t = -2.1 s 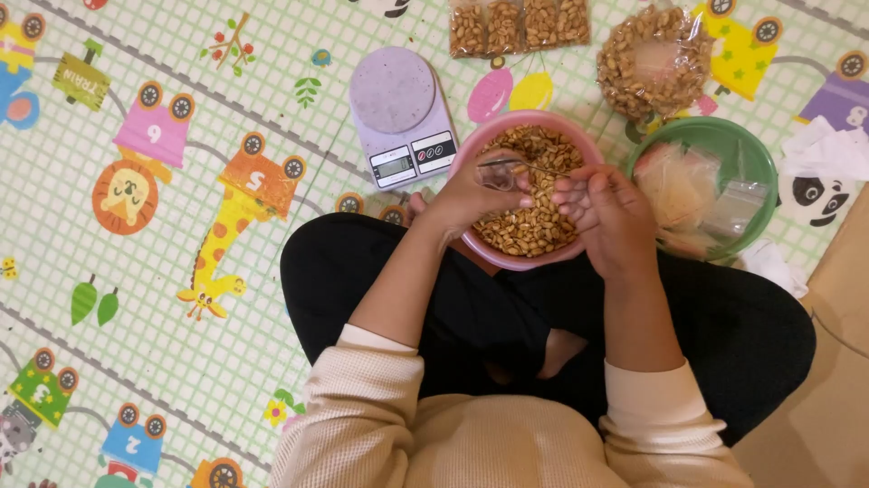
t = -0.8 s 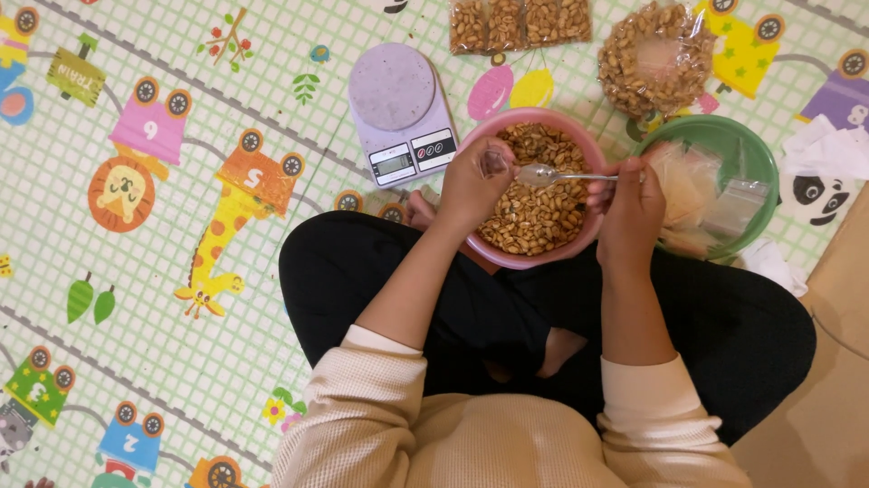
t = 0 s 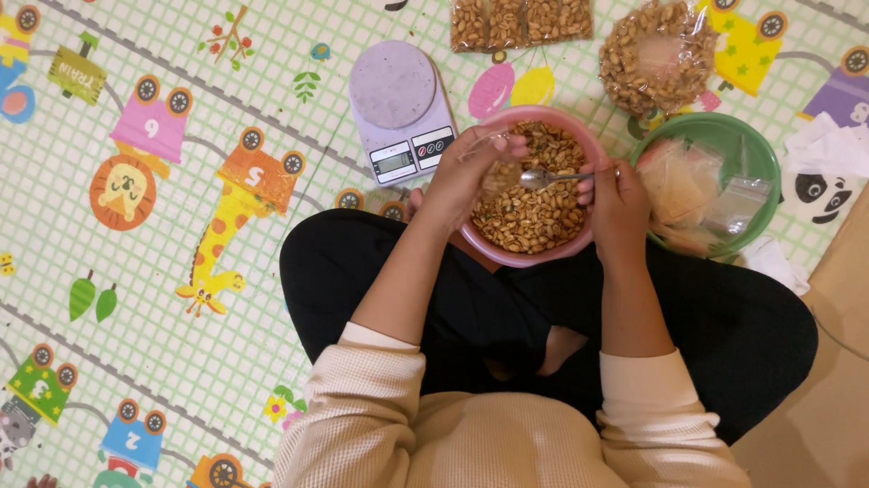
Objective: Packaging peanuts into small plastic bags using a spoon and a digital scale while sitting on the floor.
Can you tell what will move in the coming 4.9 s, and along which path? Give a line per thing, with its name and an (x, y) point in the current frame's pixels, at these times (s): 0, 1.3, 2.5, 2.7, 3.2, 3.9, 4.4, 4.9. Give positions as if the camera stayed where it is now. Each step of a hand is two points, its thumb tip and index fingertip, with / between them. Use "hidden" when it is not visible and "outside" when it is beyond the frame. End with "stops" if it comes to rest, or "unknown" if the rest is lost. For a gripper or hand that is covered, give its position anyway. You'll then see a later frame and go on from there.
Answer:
metal spoon: (557, 176) (550, 170) (550, 172) (550, 171) (544, 177) (519, 189) (504, 191) (510, 195)
small clear zip bag of peanuts: (500, 168) (379, 93) (381, 96) (382, 96) (386, 69) (458, 173) (455, 164) (454, 163)
left hand: (504, 138)/(510, 135) (340, 106)/(339, 109) (345, 106)/(337, 118) (349, 107)/(342, 117) (383, 66)/(376, 70) (488, 185)/(477, 153) (494, 169)/(476, 151) (491, 167)/(473, 150)
right hand: (606, 158)/(585, 171) (590, 159)/(574, 168) (587, 161)/(573, 170) (587, 161)/(573, 170) (582, 164)/(567, 170) (547, 172)/(536, 186) (519, 183)/(515, 192) (540, 180)/(527, 192)

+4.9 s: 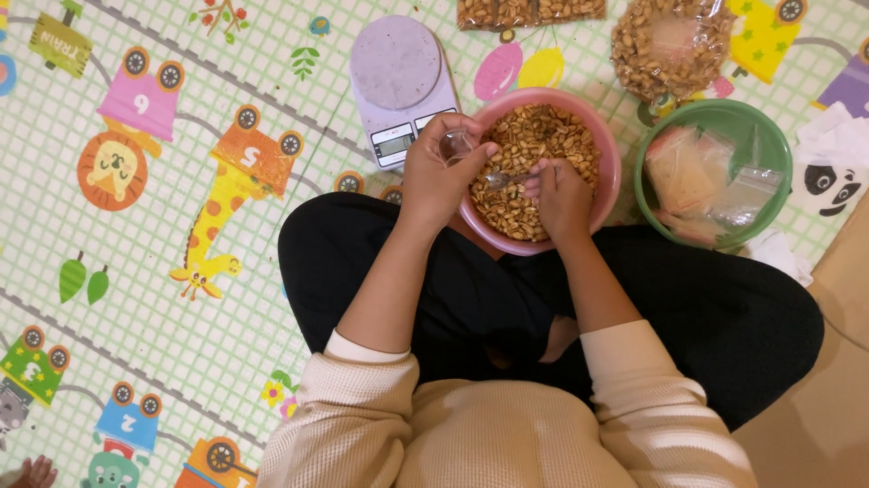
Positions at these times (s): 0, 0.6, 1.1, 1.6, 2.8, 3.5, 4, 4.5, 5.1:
metal spoon: (513, 179) (516, 182) (528, 168) (590, 158) (587, 145) (564, 152) stops
small clear zip bag of peanuts: (459, 145) (458, 146) (449, 139) (512, 177) (458, 120) (392, 79) stops
left hand: (498, 150)/(480, 131) (498, 153)/(479, 131) (492, 142)/(470, 121) (529, 205)/(532, 175) (454, 97)/(454, 100) (354, 85)/(360, 83) (341, 89)/(350, 94) (330, 105)/(337, 109) (341, 106)/(347, 104)
right hand: (545, 164)/(532, 177) (558, 163)/(542, 172) (579, 153)/(561, 163) (681, 145)/(645, 159) (667, 149)/(637, 157) (635, 149)/(605, 159) (629, 151)/(603, 160) stops

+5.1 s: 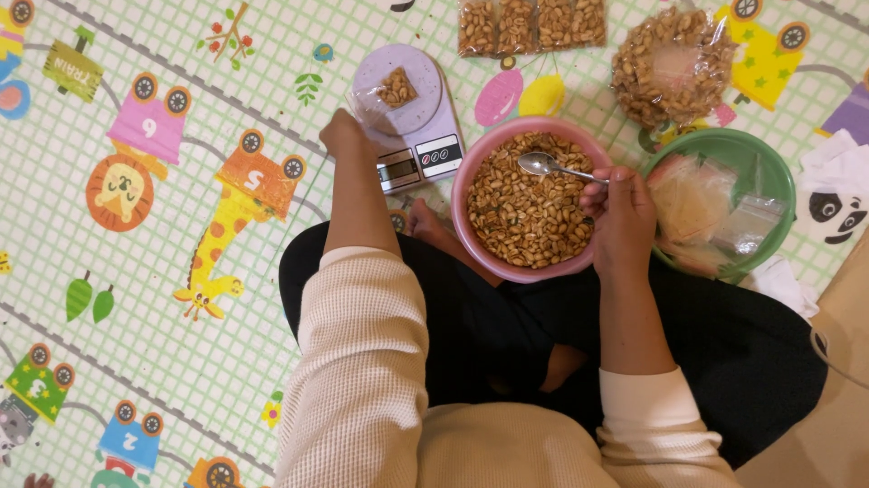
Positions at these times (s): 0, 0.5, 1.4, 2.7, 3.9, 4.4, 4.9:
metal spoon: (559, 169) (525, 193) (498, 200) (507, 196) (570, 185) (579, 207) (594, 223)
small clear zip bag of peanuts: (388, 92) (396, 81) (456, 172) (468, 164) (516, 196) (515, 192) (522, 210)
left hand: (342, 117)/(349, 116) (379, 93)/(382, 98) (497, 191)/(485, 154) (511, 180)/(491, 149) (536, 235)/(536, 206) (531, 227)/(535, 194) (528, 209)/(530, 209)
right hand: (624, 168)/(599, 175) (552, 187)/(543, 190) (511, 197)/(508, 202) (541, 180)/(525, 188) (646, 165)/(617, 179) (613, 188)/(596, 189) (624, 222)/(617, 221)

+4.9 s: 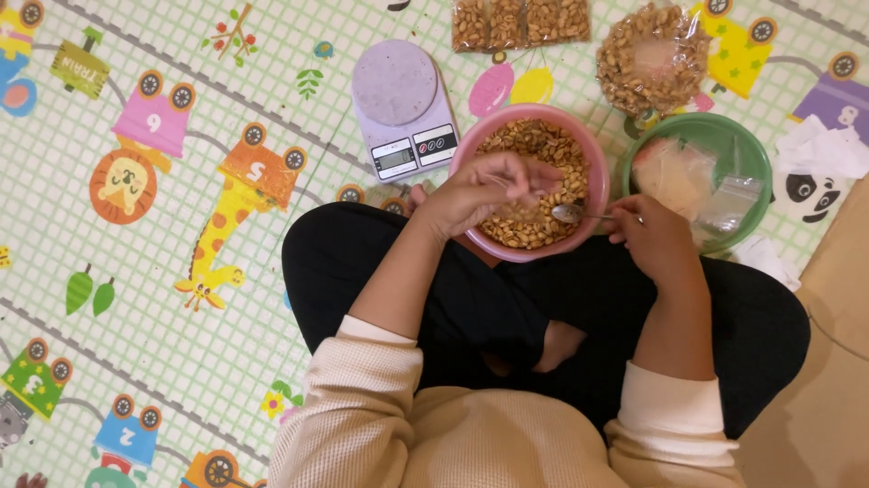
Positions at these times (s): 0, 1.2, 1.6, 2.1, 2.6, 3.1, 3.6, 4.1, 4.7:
small clear zip bag of peanuts: (516, 194) (550, 170) (555, 183) (563, 176) (554, 189) (554, 192) (554, 195) stops
left hand: (522, 191)/(524, 191) (548, 182)/(543, 156) (562, 198)/(558, 177) (551, 188)/(550, 182) (545, 198)/(549, 188) (545, 195)/(548, 180) (545, 194)/(552, 179) (543, 183)/(547, 172) (545, 189)/(551, 179)
right hand: (616, 213)/(609, 213) (566, 191)/(565, 185) (561, 182)/(560, 176) (560, 187)/(564, 181) (557, 198)/(558, 185) (557, 191)/(559, 181) (545, 200)/(551, 176) (557, 180)/(564, 174) (550, 182)/(553, 173)

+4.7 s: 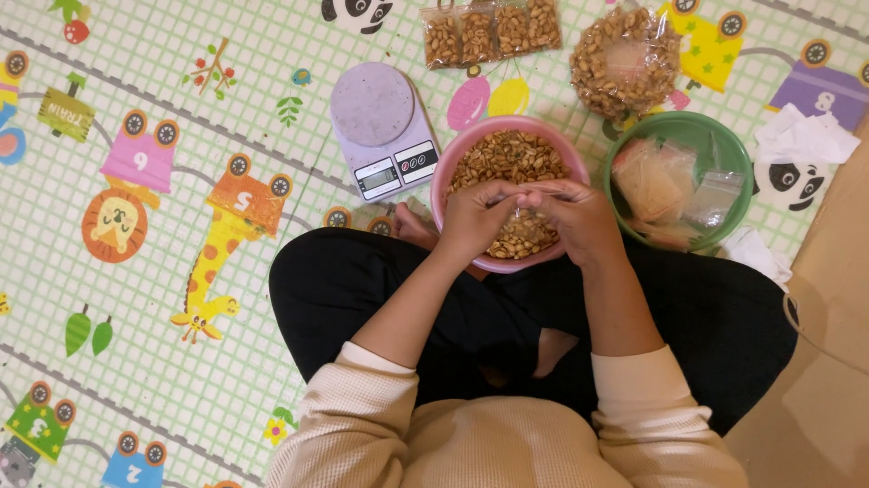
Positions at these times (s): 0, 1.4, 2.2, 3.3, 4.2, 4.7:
small clear zip bag of peanuts: (528, 211) (529, 212) (528, 206) (526, 201) (514, 200) (508, 199)
left hand: (522, 202)/(527, 191) (522, 195)/(533, 191) (521, 191)/(532, 194) (522, 188)/(530, 191) (511, 186)/(512, 179) (503, 180)/(505, 173)

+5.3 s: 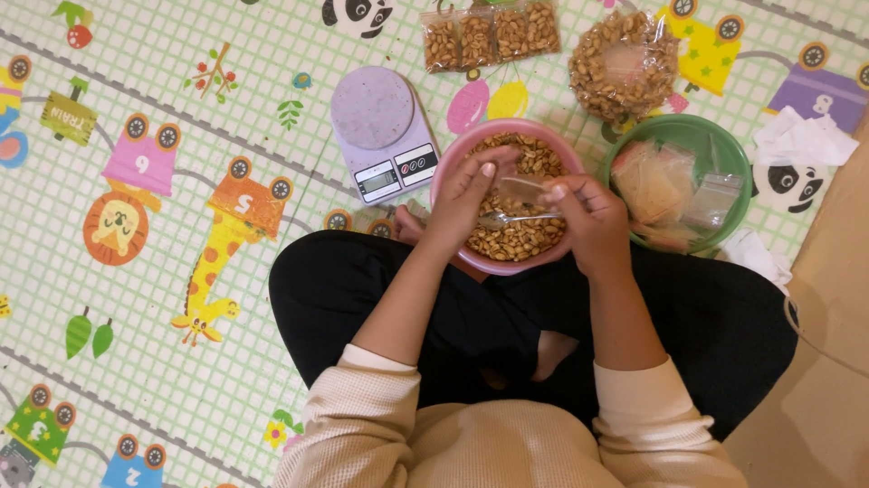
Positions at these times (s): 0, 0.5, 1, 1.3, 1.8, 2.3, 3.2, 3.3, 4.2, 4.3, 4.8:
small clear zip bag of peanuts: (520, 198) (535, 179) (536, 175) (536, 178) (536, 177) (534, 180) (531, 186) (529, 186) (536, 185) (532, 182) (512, 167)
left hand: (490, 163)/(509, 146) (523, 209)/(522, 182) (522, 202)/(515, 182) (524, 203)/(516, 183) (522, 201)/(513, 182) (527, 199)/(519, 183) (528, 197)/(519, 179) (528, 197)/(517, 182) (530, 221)/(525, 205) (526, 214)/(523, 198) (518, 202)/(510, 190)
right hand: (559, 186)/(551, 184) (553, 177)/(546, 176) (519, 203)/(531, 202) (522, 201)/(531, 199) (524, 196)/(533, 191) (528, 197)/(537, 174) (527, 197)/(533, 176) (522, 196)/(527, 174) (555, 173)/(554, 167) (553, 173)/(550, 171) (524, 201)/(531, 188)

